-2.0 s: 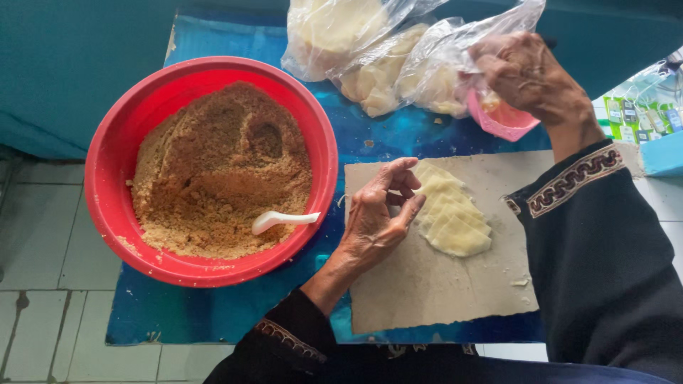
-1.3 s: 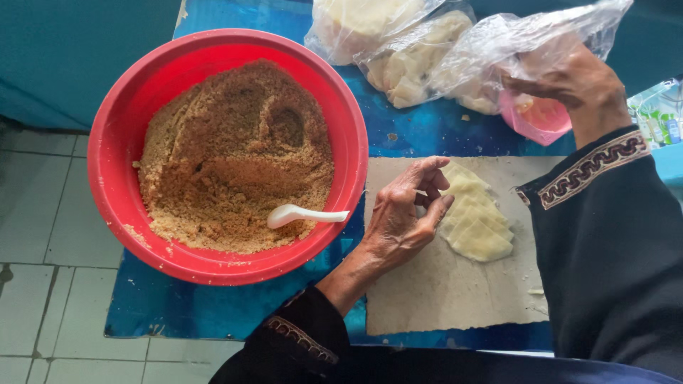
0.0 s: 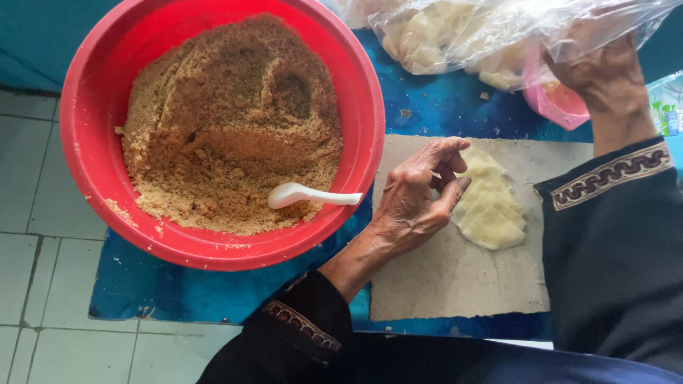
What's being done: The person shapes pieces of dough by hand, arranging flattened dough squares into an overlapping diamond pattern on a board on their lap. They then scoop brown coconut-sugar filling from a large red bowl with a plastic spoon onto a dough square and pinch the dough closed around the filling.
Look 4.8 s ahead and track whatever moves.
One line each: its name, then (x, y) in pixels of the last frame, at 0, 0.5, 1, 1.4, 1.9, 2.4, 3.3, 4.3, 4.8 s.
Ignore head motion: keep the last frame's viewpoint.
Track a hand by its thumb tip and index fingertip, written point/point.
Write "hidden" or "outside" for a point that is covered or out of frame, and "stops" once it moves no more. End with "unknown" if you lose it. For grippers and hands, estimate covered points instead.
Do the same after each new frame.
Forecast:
clear plastic bag of dough wrappers: (539, 34) (559, 73) (562, 84) (565, 84) (577, 64) (506, 53) (505, 74) (505, 74) hidden
stack of thin dough wrappers: hidden (578, 42) (538, 172) (470, 164) (454, 152) (459, 151) (467, 152) (456, 155) (458, 157)
thin pale dough wrapper: hidden hidden hidden hidden hidden hidden hidden (546, 190) (513, 274)
left hand: (465, 182)/(466, 142) (469, 180)/(470, 139) (478, 185)/(486, 173) (454, 159)/(471, 146) (431, 138)/(449, 124) (444, 153)/(457, 129) (464, 171)/(464, 140) (451, 155)/(456, 132) (450, 158)/(456, 132)
right hand: (543, 26)/(535, 4) (636, 54)/(573, 44) (571, 172)/(545, 175) (492, 194)/(497, 168) (539, 104)/(543, 87) (571, 58)/(568, 62) (483, 166)/(484, 156) (585, 185)/(573, 176) (539, 284)/(544, 263)

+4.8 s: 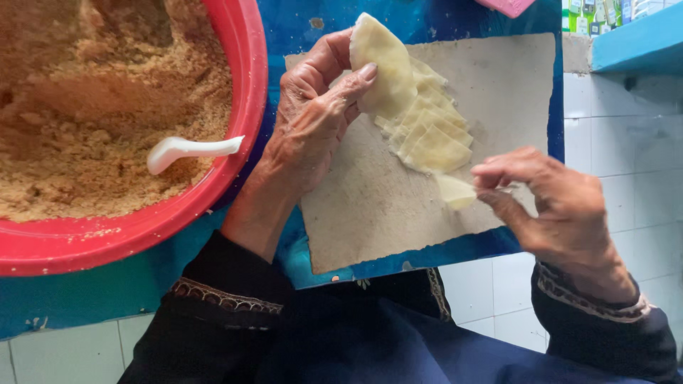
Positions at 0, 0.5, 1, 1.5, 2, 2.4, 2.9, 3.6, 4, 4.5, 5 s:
stack of thin dough wrappers: (382, 66) (383, 73) (383, 79) (382, 75) (385, 70) (384, 73) (386, 74) (422, 88) (435, 82) (421, 89) (414, 104)
thin pale dough wrapper: (457, 192) (455, 229) (462, 232) (493, 238) (432, 147) (439, 157) (434, 168) stops
left hand: (371, 68)/(378, 35) (370, 75)/(376, 57) (372, 77)/(380, 57) (372, 76)/(379, 43) (378, 73)/(383, 40) (377, 72)/(382, 41) (380, 76)/(387, 43) (398, 108)/(417, 70) (410, 114)/(425, 78) (415, 113)/(411, 73) (404, 102)/(414, 74)
right hand: (485, 197)/(487, 174) (461, 243)/(474, 227) (479, 245)/(484, 236) (521, 241)/(506, 230) (457, 151)/(458, 142) (450, 175)/(451, 167) (439, 193)/(443, 176) (400, 120)/(437, 88) (444, 96)/(444, 85) (431, 112)/(434, 96) (479, 94)/(467, 85)

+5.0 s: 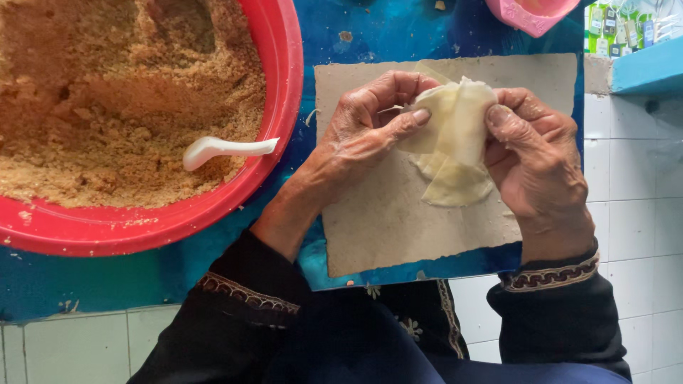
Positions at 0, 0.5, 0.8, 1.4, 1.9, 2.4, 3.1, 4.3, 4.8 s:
stack of thin dough wrappers: (435, 117) (431, 112) (427, 113) (422, 112) (422, 113) (442, 124) (444, 121) (457, 117) (428, 100)
thin pale dough wrapper: (470, 119) (487, 132) (489, 149) (456, 181) (455, 196) stops
left hand: (426, 114)/(436, 88) (423, 111)/(433, 85) (422, 111)/(434, 84) (422, 111)/(431, 86) (421, 110)/(431, 87) (431, 132)/(448, 102) (430, 125)/(444, 106) (445, 129)/(447, 108) (421, 94)/(434, 95)
right hand: (501, 110)/(489, 101) (535, 120)/(516, 113) (529, 140)/(517, 127) (463, 199)/(468, 194) (458, 215)/(463, 211) (473, 174)/(481, 134) (456, 118)/(480, 97) (472, 125)/(467, 119) (530, 113)/(519, 101)

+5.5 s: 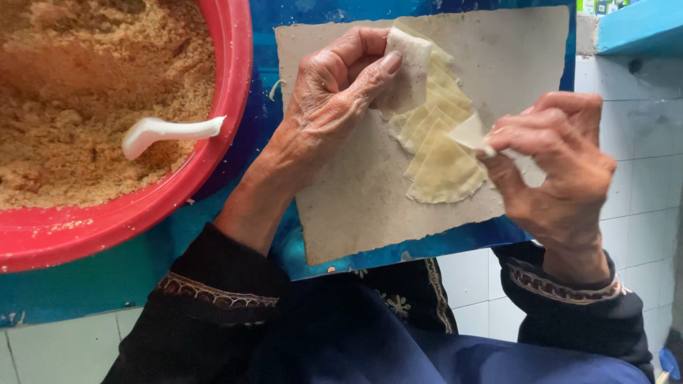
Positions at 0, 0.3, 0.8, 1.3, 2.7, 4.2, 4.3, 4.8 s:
stack of thin dough wrappers: (406, 69) (405, 68) (420, 78) (443, 98) (459, 204) stops
thin pale dough wrapper: (471, 135) (443, 179) (447, 192) (444, 193) (444, 193) hidden hidden hidden
left hand: (392, 60)/(410, 51) (394, 61)/(411, 54) (394, 66)/(419, 52) (421, 114)/(437, 77) (438, 130)/(440, 91) (425, 127)/(412, 78) stops
right hand: (476, 152)/(489, 144) (459, 188)/(458, 183) (454, 205)/(475, 179) (463, 118)/(463, 101) (462, 187)/(463, 166) outside outside outside

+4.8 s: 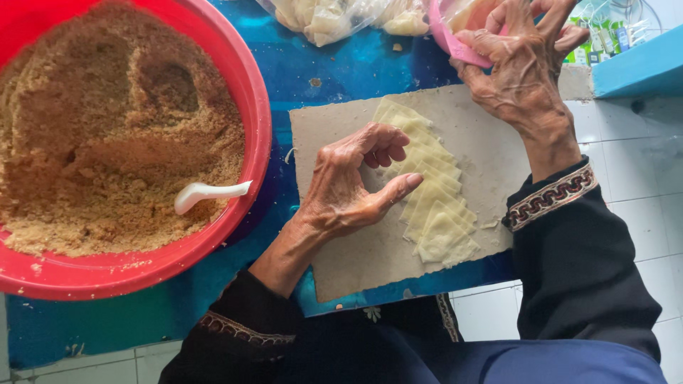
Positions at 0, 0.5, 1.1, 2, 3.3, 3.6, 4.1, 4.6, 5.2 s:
left hand: (418, 181)/(403, 142) (420, 178)/(404, 143) (421, 179)/(407, 143) (424, 178)/(407, 141) (431, 235)/(436, 159) (434, 249)/(425, 165) (425, 247)/(404, 156) (428, 245)/(412, 159) (429, 236)/(406, 154)
right hand: (472, 73)/(467, 47) (462, 64)/(466, 39) (462, 67)/(476, 45) (463, 73)/(477, 42) (471, 226)/(472, 208) (441, 243)/(454, 225) (419, 204)/(440, 152) (408, 160)/(443, 111) (425, 158)/(428, 144)

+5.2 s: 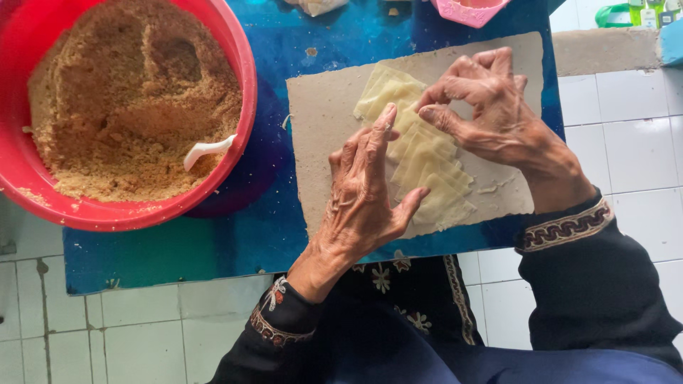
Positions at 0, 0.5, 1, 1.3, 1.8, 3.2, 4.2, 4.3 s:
left hand: (422, 197)/(389, 110) (425, 190)/(382, 108) (403, 157)/(380, 102) (405, 156)/(380, 110) stops
right hand: (423, 122)/(428, 108) (393, 106)/(420, 78) (386, 89)/(420, 74) (382, 71)/(418, 63) (467, 20)/(468, 8) (452, 36)/outside (465, 59)/(492, 26) (451, 85)/(462, 72)

